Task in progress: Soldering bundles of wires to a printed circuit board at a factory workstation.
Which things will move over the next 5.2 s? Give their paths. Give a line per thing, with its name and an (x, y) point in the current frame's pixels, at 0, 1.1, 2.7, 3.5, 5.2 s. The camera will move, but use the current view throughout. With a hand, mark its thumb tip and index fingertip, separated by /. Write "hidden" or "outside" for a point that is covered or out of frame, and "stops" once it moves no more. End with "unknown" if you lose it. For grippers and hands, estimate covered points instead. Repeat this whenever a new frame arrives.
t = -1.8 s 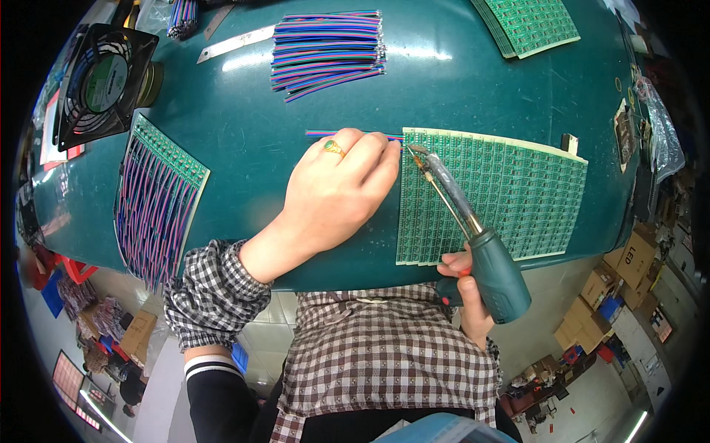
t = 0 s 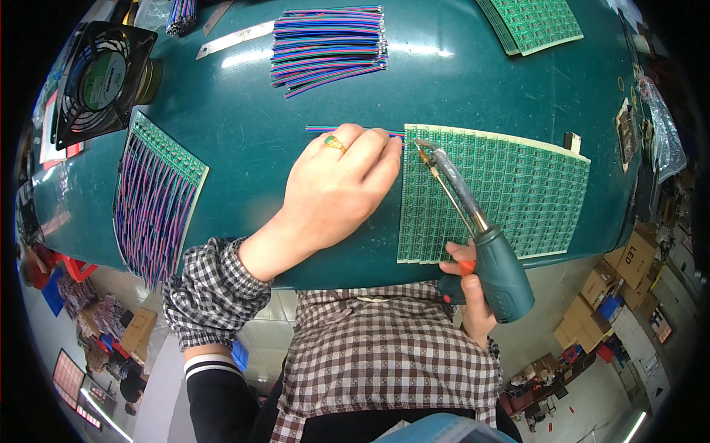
green soldering gun: (488, 243) (484, 242) (487, 245) (482, 243) (516, 248)
left hand: (378, 167)/(396, 141) (372, 165)/(393, 145) (375, 169)/(395, 141) (374, 168)/(394, 141) (369, 209)/(383, 168)
right hand: (463, 278)/(470, 236) (457, 278)/(466, 239) (460, 281)/(464, 241) (455, 280)/(464, 239) (493, 284)/(500, 240)

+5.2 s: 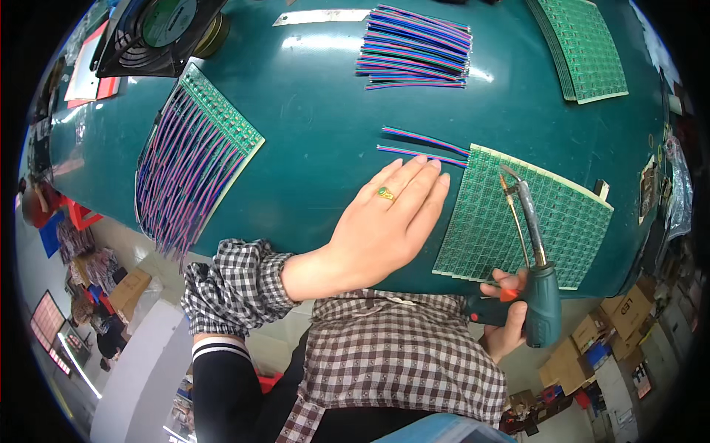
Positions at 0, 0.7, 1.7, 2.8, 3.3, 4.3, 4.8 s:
green soldering gun: (540, 277) (539, 275) (515, 274) (510, 269) (508, 268) (533, 271) (530, 275)
multicolored ribbon wire: (422, 154) (386, 148) hidden hidden hidden (423, 155) (423, 155)
left hand: (421, 216)/(444, 181) (433, 194)/(457, 161) (437, 188)/(458, 164) (436, 189)/(457, 165) (436, 189)/(457, 165) (390, 102)/(397, 91) (386, 94)/(378, 86)
right hand: (516, 306)/(525, 267) (518, 305)/(522, 265) (489, 305)/(492, 268) (482, 299)/(493, 263) (480, 298)/(491, 263) (509, 300)/(513, 267) (508, 307)/(510, 267)

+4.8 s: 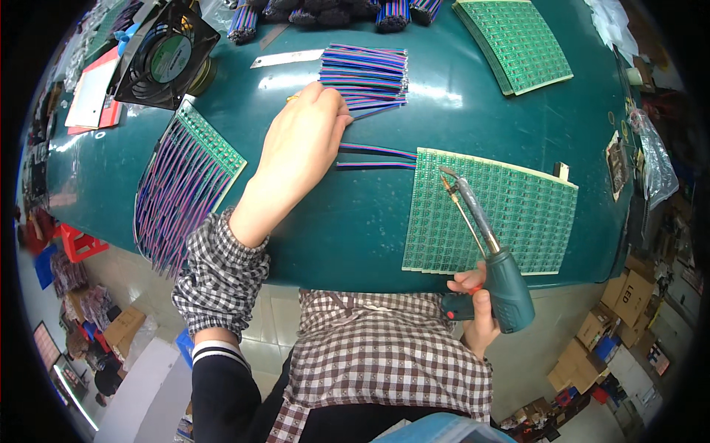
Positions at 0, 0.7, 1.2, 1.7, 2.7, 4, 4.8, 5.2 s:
green soldering gun: (499, 261) (506, 268) (501, 270) (499, 270) (490, 267) (475, 261) stops
multicolored ribbon wire: (366, 115) (351, 208) (396, 198) hidden hidden hidden hidden hidden
left hand: (343, 117)/(335, 112) (341, 213)/(349, 197) (374, 207)/(384, 199) (387, 197)/(408, 175) (389, 198)/(408, 176) unknown
right hand: (481, 293)/(480, 259) (484, 298)/(486, 264) (481, 302)/(484, 266) (478, 299)/(480, 264) (468, 298)/(470, 263) (443, 293)/(456, 271) (454, 294)/(464, 265) (455, 294)/(464, 260)

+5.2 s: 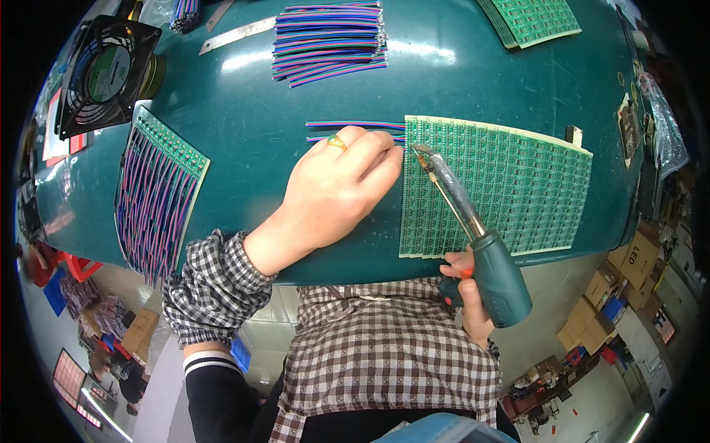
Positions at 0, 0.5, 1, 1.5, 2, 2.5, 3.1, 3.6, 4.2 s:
left hand: (374, 174)/(396, 150) (374, 157)/(392, 147) (372, 160)/(395, 151) (373, 162)/(396, 150) (371, 162)/(395, 151) (372, 167)/(395, 151) stops
right hand: (459, 284)/(468, 240) (459, 284)/(461, 250) (457, 284)/(461, 250) (453, 281)/(463, 243) (460, 283)/(467, 245) (463, 283)/(473, 238) (460, 284)/(462, 249) stops

